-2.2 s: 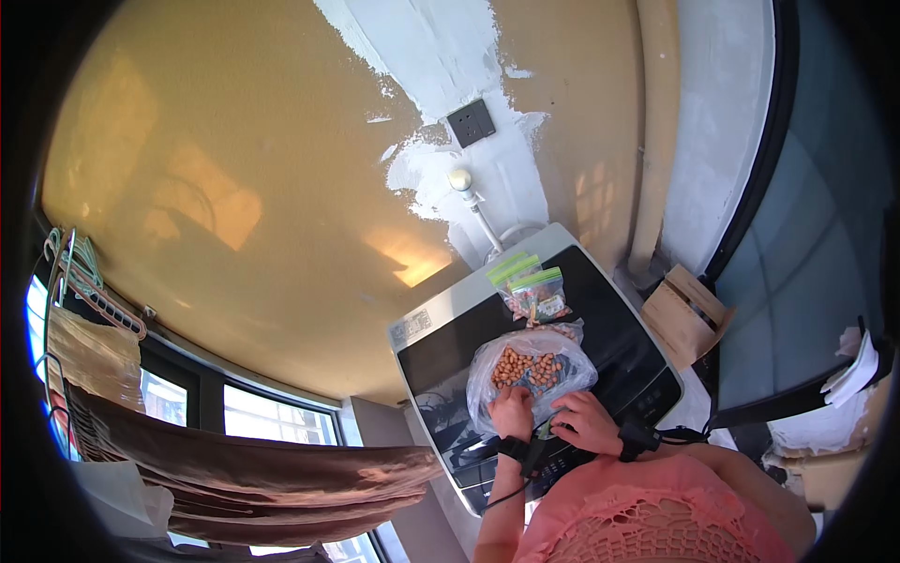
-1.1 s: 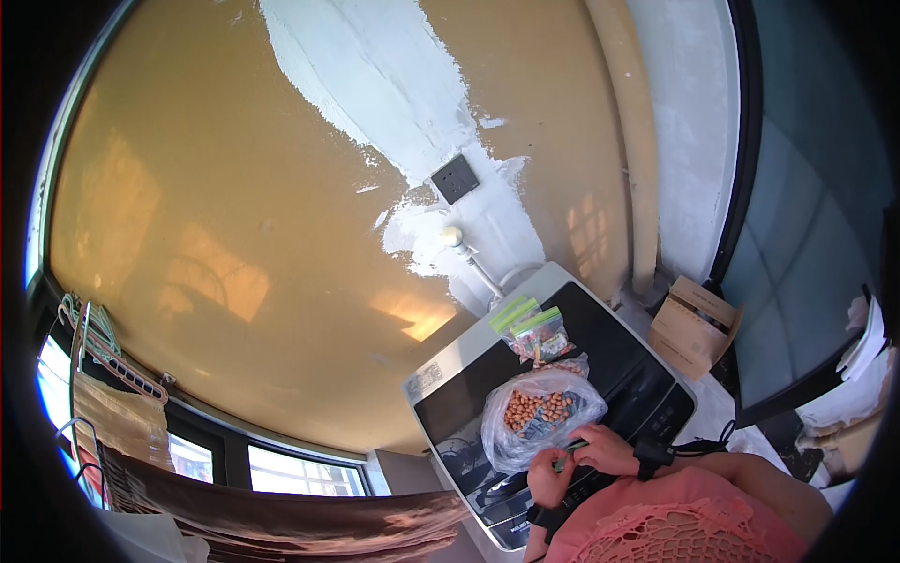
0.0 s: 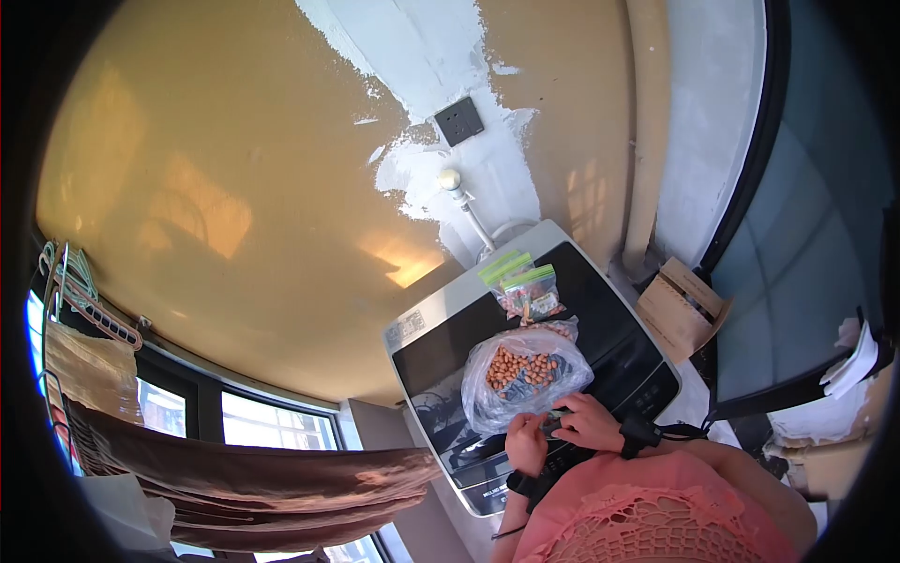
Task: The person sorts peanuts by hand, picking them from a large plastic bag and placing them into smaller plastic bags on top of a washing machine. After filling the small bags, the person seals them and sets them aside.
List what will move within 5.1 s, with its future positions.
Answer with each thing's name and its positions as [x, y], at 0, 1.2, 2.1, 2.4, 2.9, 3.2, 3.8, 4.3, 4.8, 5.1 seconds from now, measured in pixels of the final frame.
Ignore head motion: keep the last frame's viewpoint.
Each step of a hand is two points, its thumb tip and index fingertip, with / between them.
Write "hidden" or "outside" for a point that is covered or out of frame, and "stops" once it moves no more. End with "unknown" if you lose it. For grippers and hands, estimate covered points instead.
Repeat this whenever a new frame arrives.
left hand: [536, 429]/[544, 414] [534, 392]/[535, 389] [551, 421]/[550, 416] [550, 421]/[551, 417] [553, 424]/[553, 417] [555, 424]/[555, 418] [554, 430]/[555, 416] stops
right hand: [556, 437]/[567, 430] [559, 429]/[564, 424] [566, 428]/[564, 426] [564, 428]/[564, 425] [569, 428]/[565, 427] [565, 399]/[558, 396] [547, 386]/[547, 384] [544, 388]/[548, 385] [562, 430]/[567, 425] [562, 432]/[566, 426]

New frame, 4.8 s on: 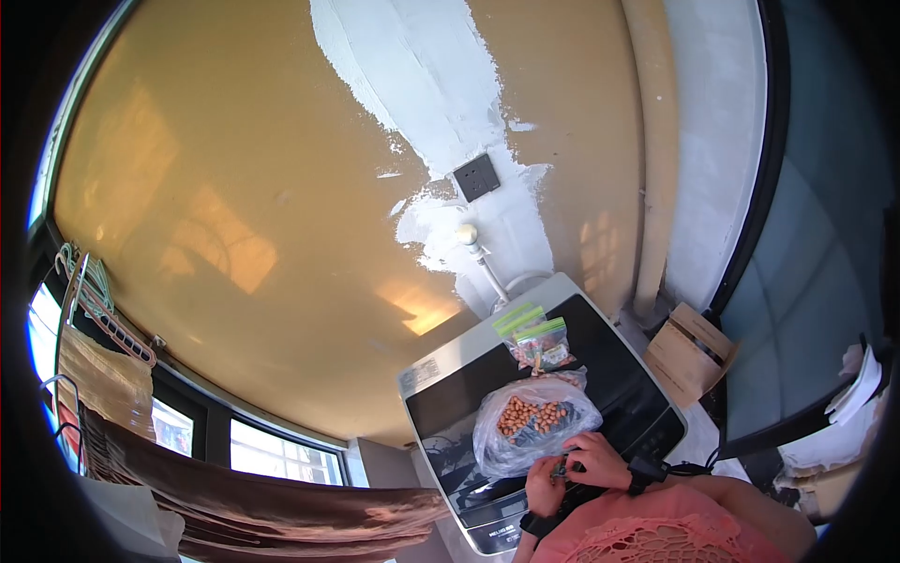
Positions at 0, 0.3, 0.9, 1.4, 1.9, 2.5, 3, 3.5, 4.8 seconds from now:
left hand: [557, 475]/[560, 457] [556, 477]/[559, 458] [543, 456]/[544, 447] [546, 432]/[546, 424] [543, 433]/[540, 427] [568, 467]/[563, 463] [565, 468]/[560, 464] [563, 470]/[560, 467] [555, 469]/[557, 466]

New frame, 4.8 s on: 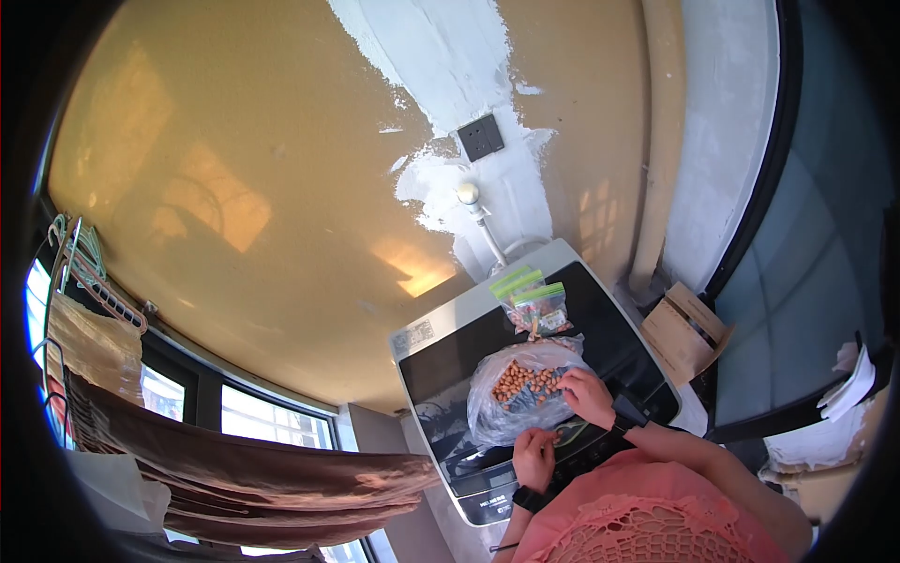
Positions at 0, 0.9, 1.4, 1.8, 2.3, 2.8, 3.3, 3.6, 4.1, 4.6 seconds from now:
small clear zip bag with green seal: [565, 434] [560, 437] [537, 446] [551, 448] [549, 445] [557, 442] stops
left hand: [550, 438]/[552, 435] [551, 439]/[551, 431] [547, 445]/[545, 434] [560, 448]/[561, 439] [539, 447]/[553, 432] [545, 447]/[556, 432] [536, 406]/[538, 399] [539, 405]/[537, 399] [558, 439]/[559, 432] [551, 438]/[550, 431]
right hand: [565, 393]/[561, 388] [559, 438]/[565, 431] [556, 439]/[560, 433] [561, 444]/[567, 438] [561, 442]/[563, 438] [569, 437]/[569, 435] [569, 437]/[569, 436] [574, 435]/[568, 435] [575, 437]/[561, 428] [578, 437]/[561, 428]

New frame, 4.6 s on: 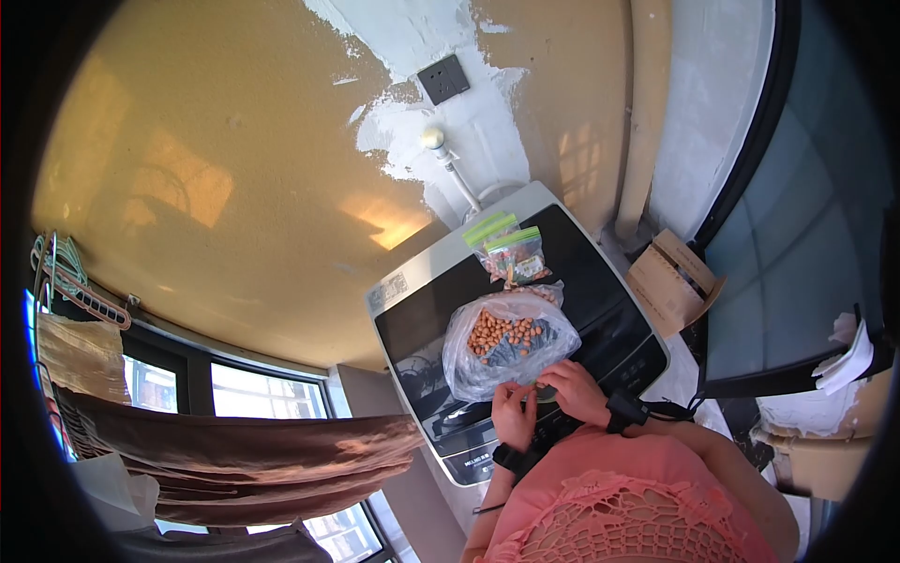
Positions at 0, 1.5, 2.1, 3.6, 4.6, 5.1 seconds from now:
left hand: [531, 394]/[530, 386] [529, 401]/[533, 386] [524, 399]/[528, 383] [531, 363]/[523, 359] [517, 395]/[524, 379] [522, 389]/[525, 372]
right hand: [559, 393]/[541, 384] [526, 357]/[526, 350] [542, 394]/[543, 389] [553, 391]/[552, 386] [548, 399]/[552, 390] [562, 385]/[560, 381]

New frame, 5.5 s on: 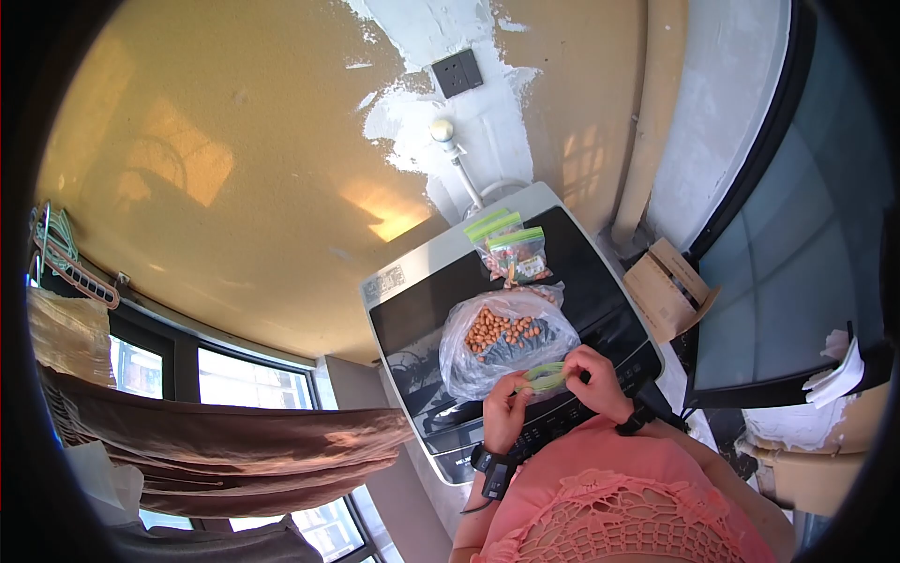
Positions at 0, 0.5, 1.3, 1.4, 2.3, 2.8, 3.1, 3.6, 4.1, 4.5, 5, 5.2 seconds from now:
small clear zip bag with green seal: [544, 380] [538, 383] [537, 385] [537, 385] [543, 390] [533, 395] [533, 395] [540, 393] stops
left hand: [531, 389]/[530, 383] [519, 383]/[519, 382] [528, 388]/[530, 382] [528, 387]/[530, 381] [530, 402]/[534, 380] [530, 400]/[530, 380] [532, 401]/[533, 379] [531, 398]/[534, 380] [482, 361]/[481, 354] [491, 364]/[490, 359] [540, 397]/[536, 388] [535, 393]/[532, 384]
right hand: [569, 377]/[565, 370] [562, 388]/[553, 372] [546, 396]/[550, 389] [546, 396]/[549, 390] [520, 348]/[523, 346] [535, 386]/[539, 382] [545, 396]/[546, 391] [555, 393]/[551, 381] stops

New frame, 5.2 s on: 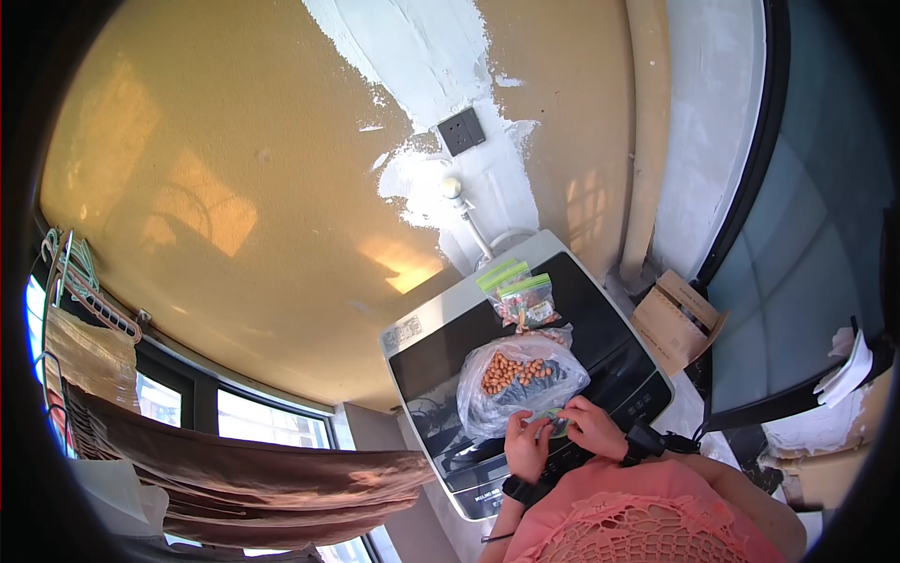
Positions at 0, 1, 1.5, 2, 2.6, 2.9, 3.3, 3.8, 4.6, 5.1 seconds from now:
left hand: [549, 428]/[546, 420] [540, 435]/[547, 420] [540, 433]/[545, 418] [540, 433]/[546, 418] [541, 419]/[541, 408] [534, 400]/[533, 390] [547, 386]/[545, 382] [548, 394]/[546, 389] [562, 425]/[558, 419] [540, 436]/[546, 422]
right hand: [570, 427]/[560, 417] [554, 381]/[551, 378] [553, 421]/[550, 418] [559, 432]/[560, 426] [568, 432]/[572, 428] [568, 432]/[572, 428] [569, 431]/[573, 428] [570, 430]/[573, 428] [567, 429]/[571, 426] [563, 428]/[566, 424]

